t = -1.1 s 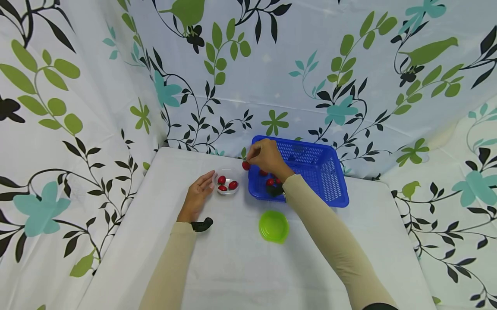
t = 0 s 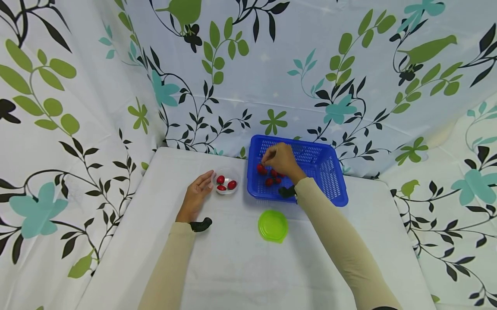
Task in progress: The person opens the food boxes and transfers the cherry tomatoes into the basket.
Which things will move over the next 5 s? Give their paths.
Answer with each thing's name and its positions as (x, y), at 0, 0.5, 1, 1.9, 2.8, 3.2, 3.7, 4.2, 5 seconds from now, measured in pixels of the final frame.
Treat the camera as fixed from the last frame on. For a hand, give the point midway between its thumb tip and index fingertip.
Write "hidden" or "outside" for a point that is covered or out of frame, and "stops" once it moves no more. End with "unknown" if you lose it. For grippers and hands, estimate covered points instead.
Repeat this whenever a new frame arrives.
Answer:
red cherry tomato: (260, 169) (262, 173) (261, 176) (262, 179) (258, 176) stops
small white fruit pick: (263, 164) (264, 167) hidden hidden (241, 159) (225, 169) (222, 178) hidden hidden
right hand: (259, 163) (260, 168) (260, 171) (260, 173) (240, 161) (222, 171) (218, 179) (218, 184) (218, 186)

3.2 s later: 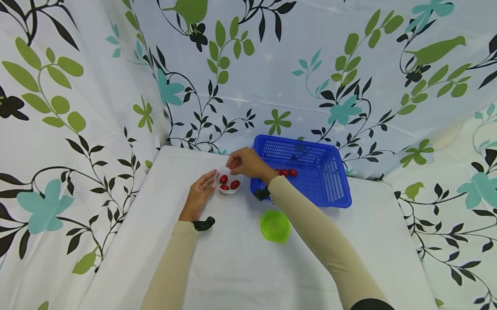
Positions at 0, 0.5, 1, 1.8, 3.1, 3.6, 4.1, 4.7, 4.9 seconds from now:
red cherry tomato: (224, 187) (224, 187) (224, 187) hidden (224, 188) (223, 187) (226, 181) (229, 174) (232, 172)
small white fruit pick: (228, 169) (225, 177) hidden hidden (227, 183) (227, 181) (231, 173) (236, 169) (238, 166)
right hand: (225, 170) (221, 178) (221, 184) (221, 186) (220, 188) (219, 186) (221, 180) (226, 174) (228, 172)

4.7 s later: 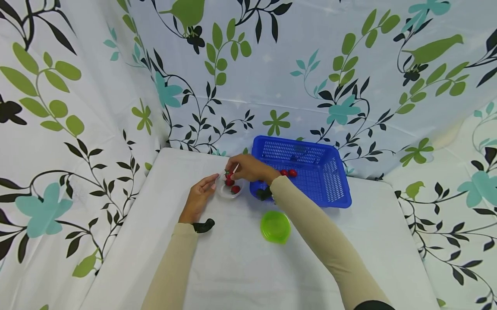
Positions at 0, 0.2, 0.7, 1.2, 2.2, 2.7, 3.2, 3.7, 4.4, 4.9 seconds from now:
red cherry tomato: (228, 176) (231, 173) (237, 170) (245, 166) (264, 168) (268, 169) (273, 172) (273, 174) (271, 175) (269, 177)
small white fruit pick: (235, 170) (237, 167) (243, 164) (251, 161) hidden hidden hidden hidden hidden hidden
right hand: (225, 175) (227, 173) (233, 168) (242, 165) (261, 165) (266, 167) (267, 169) (267, 173) stops

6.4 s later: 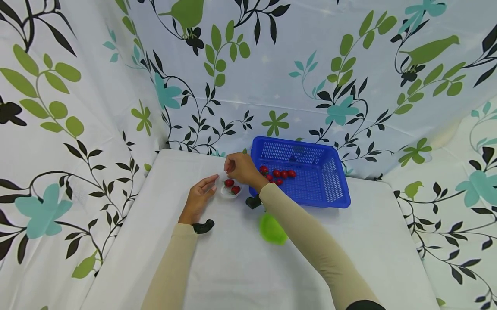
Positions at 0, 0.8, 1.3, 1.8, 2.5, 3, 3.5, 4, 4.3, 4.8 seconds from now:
red cherry tomato: (229, 183) hidden hidden (228, 181) (235, 171) (243, 166) (255, 163) (261, 161) (265, 161) (276, 163)
small white fruit pick: (231, 170) hidden hidden hidden (236, 165) (246, 160) (258, 157) (264, 155) (269, 155) (280, 157)
right hand: (224, 173) (222, 181) (221, 179) (223, 177) (231, 166) (239, 161) (252, 157) (259, 156) (264, 156) (274, 157)

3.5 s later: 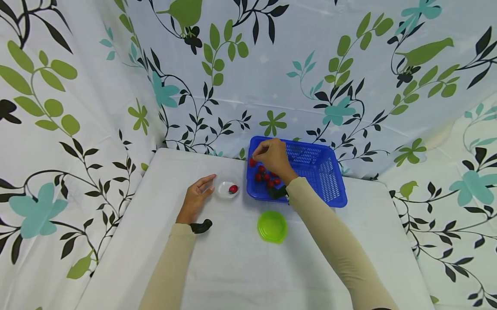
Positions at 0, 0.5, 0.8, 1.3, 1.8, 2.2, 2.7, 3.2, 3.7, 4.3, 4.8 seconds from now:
red cherry tomato: (252, 163) (259, 161) (263, 161) (274, 163) (281, 164) (285, 167) (287, 172) (287, 175) (287, 178) stops
small white fruit pick: (256, 157) (262, 155) (267, 155) (277, 157) (285, 159) (289, 161) (290, 166) (291, 168) (291, 172) hidden hidden
right hand: (249, 157) (257, 156) (262, 156) (272, 157) (280, 159) (284, 161) (285, 166) (284, 171) (285, 174) (284, 175) (280, 166)

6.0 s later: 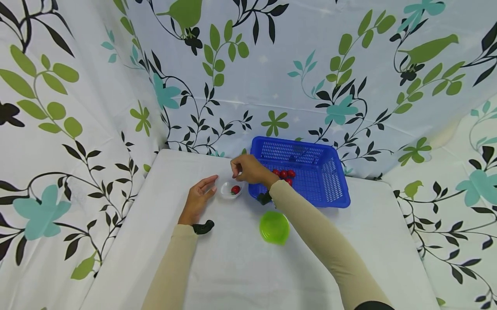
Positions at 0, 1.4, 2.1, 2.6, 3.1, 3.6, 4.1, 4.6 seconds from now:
red cherry tomato: (235, 189) hidden (229, 187) (228, 180) (230, 177) (236, 174) (245, 171) (256, 168)
small white fruit pick: (235, 177) hidden (230, 180) (231, 173) (234, 170) (241, 167) (250, 165) (262, 162)
right hand: (232, 178) (225, 185) (224, 182) (225, 177) (228, 173) (235, 170) (245, 167) (257, 164)

